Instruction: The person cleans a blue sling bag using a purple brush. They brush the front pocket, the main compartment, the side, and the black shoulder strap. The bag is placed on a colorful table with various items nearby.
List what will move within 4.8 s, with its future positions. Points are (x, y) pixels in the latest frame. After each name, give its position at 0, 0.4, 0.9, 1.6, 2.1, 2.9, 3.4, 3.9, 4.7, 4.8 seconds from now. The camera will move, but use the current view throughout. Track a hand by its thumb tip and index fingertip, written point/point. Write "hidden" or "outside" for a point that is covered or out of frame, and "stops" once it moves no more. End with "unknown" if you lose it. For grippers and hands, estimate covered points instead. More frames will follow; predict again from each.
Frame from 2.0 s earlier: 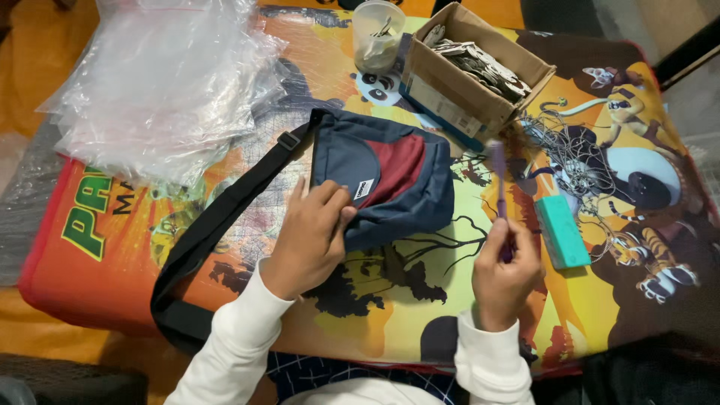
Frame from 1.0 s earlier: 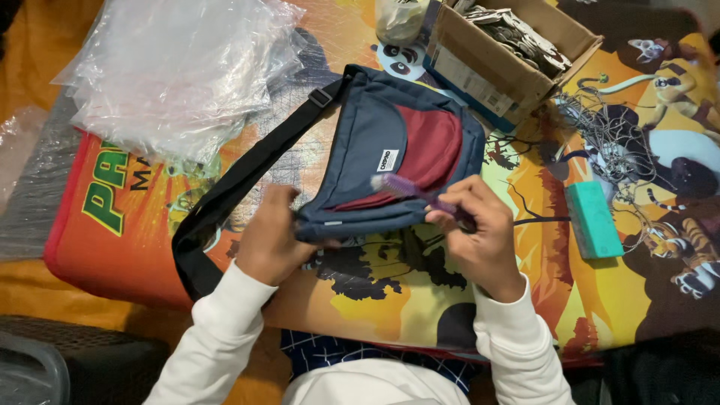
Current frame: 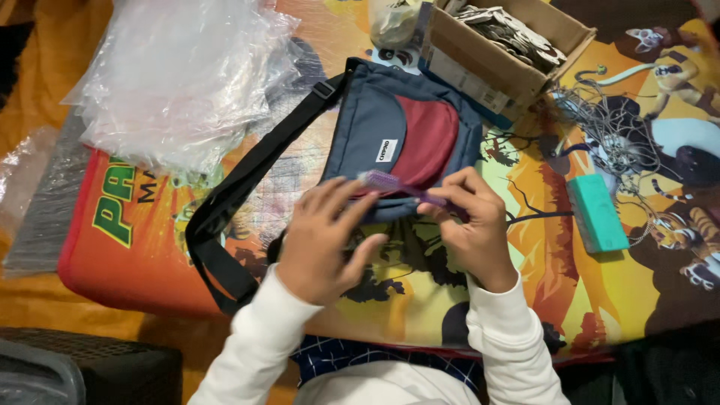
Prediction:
blue and red sling bag: (403, 141) (419, 142) (418, 141) (411, 139) (411, 140) (395, 148) (382, 159) (371, 180) (382, 178) (381, 178)
purple toothbrush: (414, 192) (488, 223) (494, 218) (450, 199) (393, 241) (468, 205) (437, 202) (490, 184) (491, 201) (500, 198)
left hand: (378, 227)/(369, 189) (427, 190)/(419, 185) (407, 179)/(385, 175) (400, 168)/(393, 177) (380, 161)/(374, 171) (352, 175)/(355, 186) (310, 211)/(322, 205) (319, 250)/(321, 235) (351, 197)/(346, 201) (354, 190)/(348, 202)
right hand: (417, 201)/(423, 198) (423, 217)/(439, 218) (444, 222)/(443, 213) (399, 210)/(397, 205) (417, 256)/(407, 250) (487, 220)/(464, 238) (459, 202)/(450, 237) (439, 200)/(455, 212) (426, 212)/(456, 218) (429, 207)/(456, 219)

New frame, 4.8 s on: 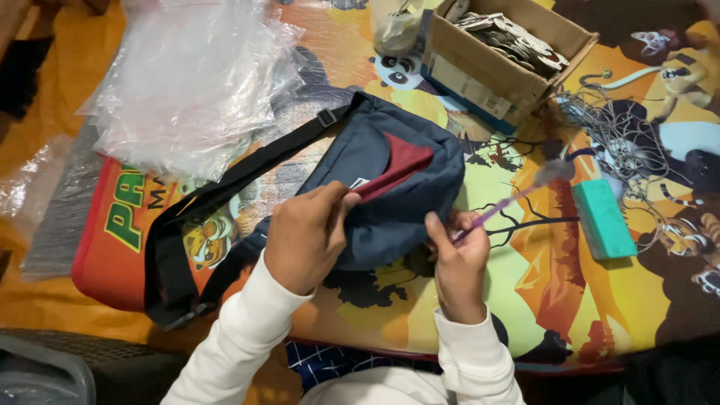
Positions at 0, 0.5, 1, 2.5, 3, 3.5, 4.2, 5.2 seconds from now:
blue and red sling bag: (382, 186) (373, 186) (368, 184) (377, 188) (393, 197) (385, 197) (372, 194) (377, 186)
purple toothbrush: (502, 205) (474, 220) (419, 234) (486, 234) (488, 222) (546, 178) (502, 192) (449, 214)
left hand: (355, 197)/(349, 209) (317, 182)/(303, 209) (315, 169)/(302, 199) (343, 202)/(339, 209) (348, 210)/(316, 173) (318, 210)/(307, 190) (278, 232)/(270, 207) (384, 229)/(376, 207)
right hand: (431, 214)/(458, 226) (485, 242)/(477, 253) (440, 253)/(431, 263) (442, 244)/(478, 245) (444, 185)/(481, 212) (469, 178)/(496, 202) (439, 188)/(475, 202) (414, 214)/(449, 215)

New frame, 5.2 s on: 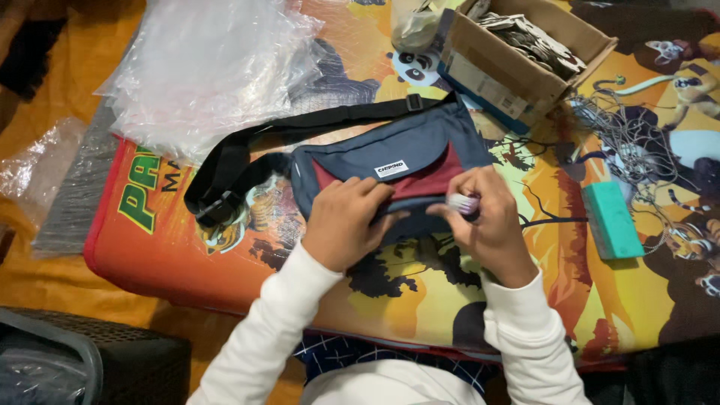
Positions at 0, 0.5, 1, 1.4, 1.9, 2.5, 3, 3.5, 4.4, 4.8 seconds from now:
blue and red sling bag: (394, 174) (412, 177) (409, 175) (406, 175) (408, 180) (407, 183) (406, 186) (391, 176) (387, 188) (399, 181)
purple toothbrush: (464, 205) (433, 236) (445, 230) (462, 232) (477, 229) (536, 226) (513, 238) (525, 238) (517, 240) (485, 269)
left hand: (398, 217)/(391, 195) (394, 178)/(383, 204) (397, 189)/(378, 205) (401, 203)/(389, 204) (394, 216)/(386, 204) (390, 224)/(385, 210) (393, 230)/(386, 215) (345, 207)/(383, 200) (444, 246)/(434, 236) (417, 205)/(424, 200)
right hand: (428, 204)/(464, 205) (452, 250)/(454, 252) (464, 250)/(458, 238) (479, 254)/(475, 239) (496, 250)/(487, 236) (549, 250)/(547, 240) (529, 260)/(518, 256) (528, 258)/(526, 261) (527, 261)/(525, 257) (504, 282)/(496, 277)

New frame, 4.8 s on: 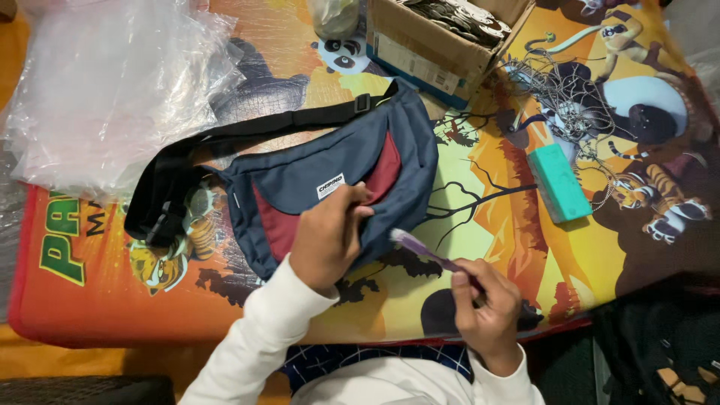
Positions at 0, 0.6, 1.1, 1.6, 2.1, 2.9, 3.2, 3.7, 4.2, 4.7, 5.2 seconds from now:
blue and red sling bag: (338, 186) (325, 210) (335, 231) (317, 209) (304, 218) (313, 228) (309, 242) (316, 233) (322, 188) (348, 179) (358, 189)
purple toothbrush: (441, 261) (422, 210) (469, 183) (479, 213) (451, 230) (422, 262) (470, 217) (412, 277) (484, 162) (459, 234) (456, 228)
left hand: (361, 207)/(366, 201) (334, 236)/(326, 230) (348, 261)/(337, 254) (322, 228)/(318, 227) (384, 244)/(353, 242) (288, 219)/(292, 231) (288, 228)/(292, 241) (341, 227)/(339, 228) (217, 243)/(215, 243) (387, 251)/(382, 233) (384, 262)/(380, 266)
right hand: (460, 272)/(453, 267) (441, 221)/(433, 227) (417, 228)/(423, 236) (414, 235)/(445, 242) (387, 254)/(416, 262) (440, 264)/(441, 280) (490, 235)/(476, 257) (396, 281)/(432, 266) (421, 197)/(453, 211) (408, 266)/(429, 267) (380, 269)/(414, 265)

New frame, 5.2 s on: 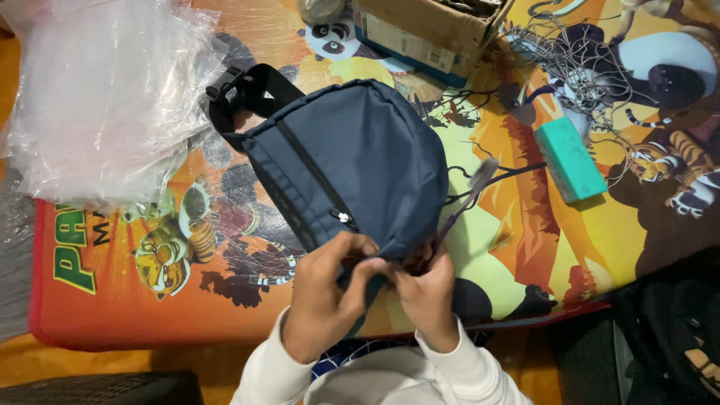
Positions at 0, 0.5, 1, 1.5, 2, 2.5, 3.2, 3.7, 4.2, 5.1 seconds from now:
blue and red sling bag: (349, 180) (339, 195) (334, 202) (325, 199) (317, 221) (323, 226) (310, 238) (313, 241) (310, 253) (322, 188)
purple toothbrush: (456, 214) (478, 219) (471, 224) (452, 238) (458, 215) (427, 249) (437, 193) (408, 227) (415, 212) (419, 258)
left hand: (376, 256)/(372, 259) (364, 280)/(348, 246) (376, 258)/(375, 249) (309, 236)/(315, 245) (293, 250)/(303, 257) (286, 262)/(294, 272) (280, 263)/(290, 274) (268, 263)/(279, 270) (283, 264)/(288, 270) (318, 280)/(306, 282)
right hand: (379, 261)/(414, 254) (411, 245)/(439, 248) (399, 257)/(428, 259) (402, 257)/(430, 270) (468, 220)/(472, 247) (437, 244)/(445, 266) (451, 206)/(449, 235) (426, 230)/(437, 264) (430, 221)/(449, 251) (390, 220)/(423, 242)

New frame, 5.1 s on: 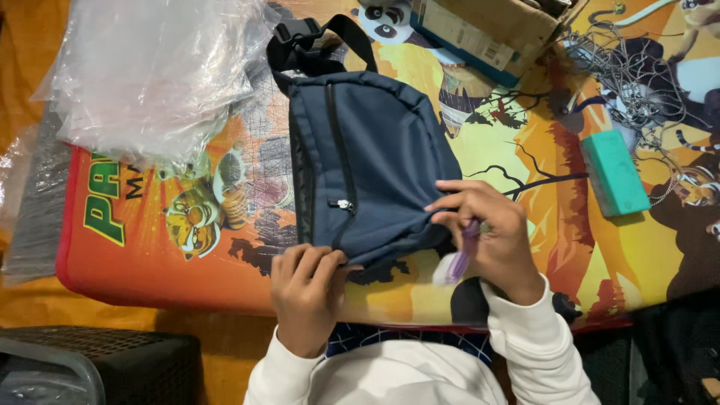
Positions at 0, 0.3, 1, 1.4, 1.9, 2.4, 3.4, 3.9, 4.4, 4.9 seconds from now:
blue and red sling bag: (371, 169) (388, 150) (395, 150) (393, 143) (395, 141) (391, 144) (391, 142) (388, 144) (375, 137) (368, 142)
purple toothbrush: (464, 250) (535, 200) (444, 228) (452, 237) (467, 236) (452, 243) (500, 206) (451, 234) (439, 207) (501, 177)
left hand: (355, 260)/(342, 261) (365, 231)/(356, 233) (372, 212)/(362, 203) (380, 210)/(371, 203) (382, 216)/(383, 216) (401, 239)/(389, 220) (373, 201)/(353, 232) (381, 219)/(375, 217) (362, 212)/(364, 207) (351, 216)/(355, 206)
right hand: (437, 208)/(471, 234) (483, 217)/(504, 227) (467, 241)/(461, 242) (478, 259)/(466, 244) (491, 257)/(489, 245) (476, 262)/(470, 252) (519, 233)/(514, 218) (475, 253)/(467, 240) (469, 229)/(454, 222) (515, 205)/(506, 189)

